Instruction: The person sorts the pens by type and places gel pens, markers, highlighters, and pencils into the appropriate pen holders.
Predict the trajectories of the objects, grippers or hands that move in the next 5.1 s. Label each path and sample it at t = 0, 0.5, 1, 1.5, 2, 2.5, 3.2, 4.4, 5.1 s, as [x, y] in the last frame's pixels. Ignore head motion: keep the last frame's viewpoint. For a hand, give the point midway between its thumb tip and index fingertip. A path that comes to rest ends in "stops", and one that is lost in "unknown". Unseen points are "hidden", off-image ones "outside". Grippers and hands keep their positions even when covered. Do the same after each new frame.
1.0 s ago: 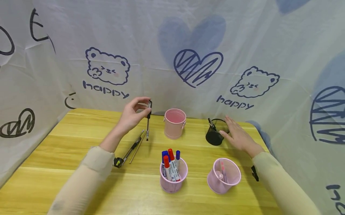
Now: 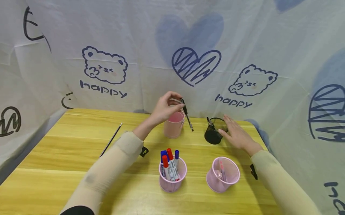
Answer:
black gel pen: [188, 115] [203, 113] [209, 122] [213, 125] [213, 126] [212, 125] hidden hidden hidden
left hand: [181, 102] [192, 105] [201, 114] [205, 120] [205, 121] [199, 113] [171, 106] [144, 129] [139, 139]

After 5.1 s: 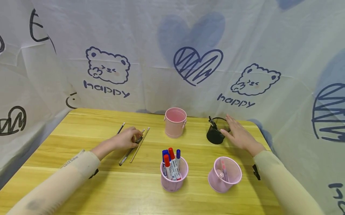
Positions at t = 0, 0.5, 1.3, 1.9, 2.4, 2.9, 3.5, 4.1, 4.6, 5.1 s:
black gel pen: [131, 150] [131, 150] [132, 149] [137, 143] [145, 133] [162, 121] [188, 112] [208, 113] [213, 122] [215, 125]
left hand: [141, 138] [143, 138] [144, 139] [145, 130] [151, 119] [165, 106] [186, 97] [202, 102] [206, 112] [209, 119]

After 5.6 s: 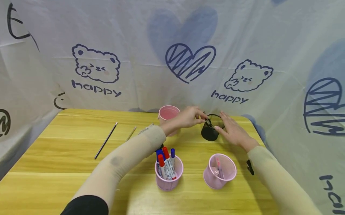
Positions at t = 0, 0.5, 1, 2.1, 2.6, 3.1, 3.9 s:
dark blue pencil: [106, 140] [106, 140] [106, 140] [106, 140] [106, 140] [106, 140] [86, 143]
left hand: [204, 119] [199, 116] [177, 108] [130, 115] [122, 117] [115, 122] [117, 127]
right hand: [214, 119] [215, 118] [212, 109] [175, 108] [169, 105] [169, 109] [170, 111]

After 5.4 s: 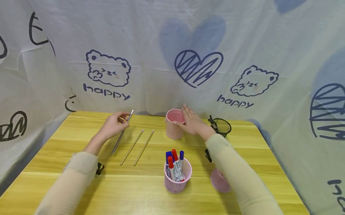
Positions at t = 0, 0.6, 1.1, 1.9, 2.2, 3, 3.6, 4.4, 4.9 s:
dark blue pencil: [123, 131] [139, 118] [153, 105] [169, 101] [170, 109] [170, 117] [168, 115] stops
left hand: [130, 118] [141, 106] [151, 94] [164, 93] [165, 100] [166, 110] [164, 109] [150, 111] [146, 122]

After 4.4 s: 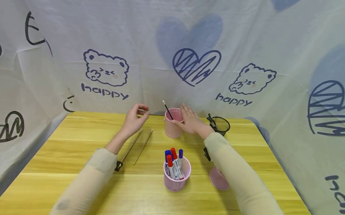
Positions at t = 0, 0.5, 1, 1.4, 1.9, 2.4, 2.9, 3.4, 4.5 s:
yellow pencil: [131, 146] [131, 146] [131, 146] [131, 147] [130, 147] [129, 145] [132, 141] [136, 136] [155, 106]
left hand: [148, 110] [144, 121] [142, 131] [140, 136] [140, 137] [139, 136] [141, 133] [145, 126] [152, 97]

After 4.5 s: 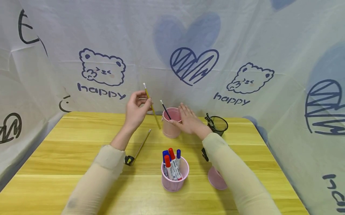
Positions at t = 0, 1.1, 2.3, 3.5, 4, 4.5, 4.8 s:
yellow pencil: [152, 106] [160, 110] [165, 112] stops
left hand: [149, 97] [157, 103] [162, 109] [153, 124] [150, 133] [148, 136] [148, 136]

